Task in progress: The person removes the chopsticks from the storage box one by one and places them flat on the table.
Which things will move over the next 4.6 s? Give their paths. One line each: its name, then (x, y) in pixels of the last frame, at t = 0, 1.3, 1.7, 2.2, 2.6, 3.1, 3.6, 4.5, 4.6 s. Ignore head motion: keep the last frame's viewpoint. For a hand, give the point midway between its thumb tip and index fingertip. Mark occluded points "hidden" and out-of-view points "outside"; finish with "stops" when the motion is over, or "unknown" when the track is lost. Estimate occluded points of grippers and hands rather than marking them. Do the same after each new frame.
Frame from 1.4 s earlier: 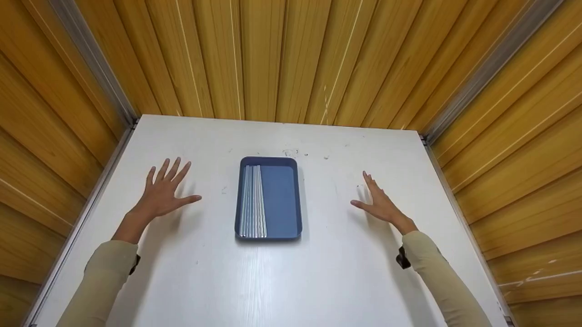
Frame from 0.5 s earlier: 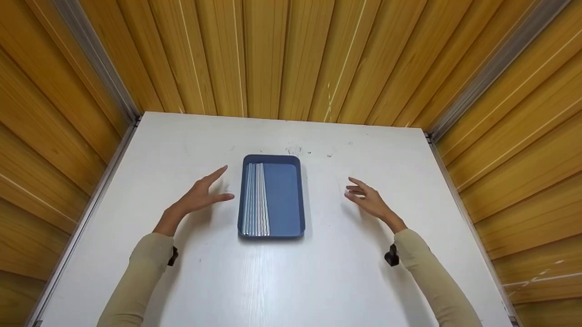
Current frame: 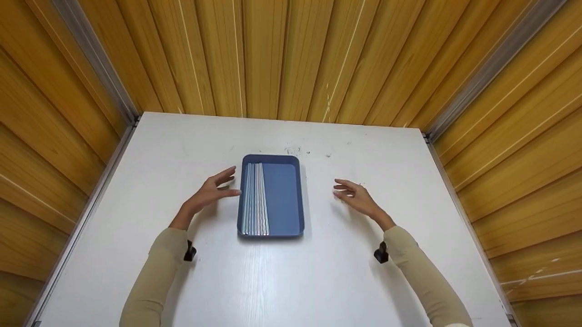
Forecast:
light blue chopstick: (265, 198) (265, 198) (265, 198) (265, 198) (265, 198) (268, 196) (272, 195) (276, 190) (278, 189)
right hand: (340, 190) (290, 173) (276, 184) (271, 190) (269, 192) (271, 191) (275, 190) (278, 183) (280, 182)

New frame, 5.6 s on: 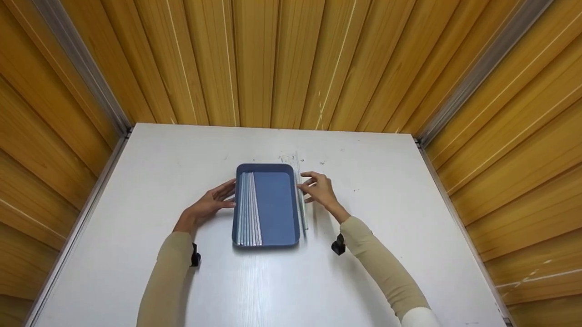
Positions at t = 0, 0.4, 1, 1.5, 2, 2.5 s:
light blue chopstick: (301, 190) (311, 193) (308, 201) stops
right hand: (303, 184) (314, 187) (311, 196) (309, 199) (310, 199) (309, 187)

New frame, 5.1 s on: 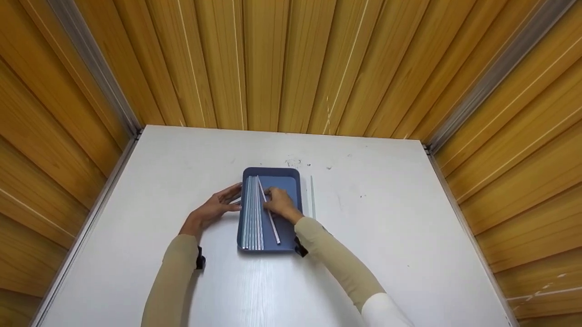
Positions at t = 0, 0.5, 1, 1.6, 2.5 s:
pink chopstick: (268, 209) (271, 207) (275, 201) (288, 200) (313, 196)
right hand: (270, 201) (272, 201) (277, 194) (288, 190) (316, 188)

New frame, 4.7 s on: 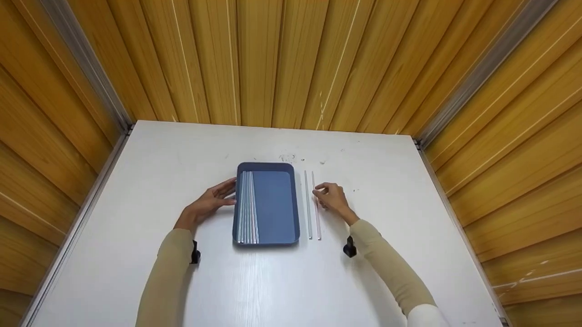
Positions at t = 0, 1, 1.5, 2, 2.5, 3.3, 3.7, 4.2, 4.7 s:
light blue chopstick: (255, 206) (255, 206) (255, 206) (254, 206) (260, 206) (266, 201) (267, 196) (279, 194) (297, 190)
right hand: (318, 193) (272, 195) (261, 203) (260, 205) (262, 205) (270, 200) (270, 195) (282, 191) (300, 188)

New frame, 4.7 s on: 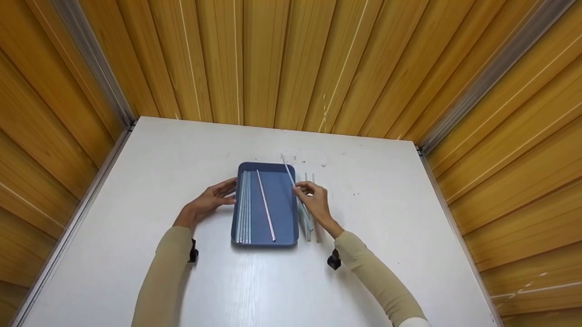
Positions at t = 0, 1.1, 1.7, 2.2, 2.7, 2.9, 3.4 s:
light blue chopstick: (296, 192) (326, 199) (325, 204) stops
right hand: (300, 190) (329, 197) (328, 202) (327, 204) (327, 204) (327, 205) (320, 188)

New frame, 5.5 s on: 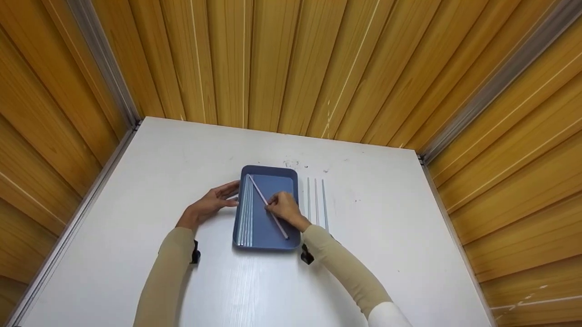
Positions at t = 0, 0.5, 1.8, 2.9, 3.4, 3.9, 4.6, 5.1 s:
pink chopstick: (267, 206) (266, 204) (306, 199) (333, 205) (334, 211) stops
right hand: (272, 208) (271, 206) (307, 198) (337, 206) (337, 212) (336, 213) (334, 201) (300, 190)

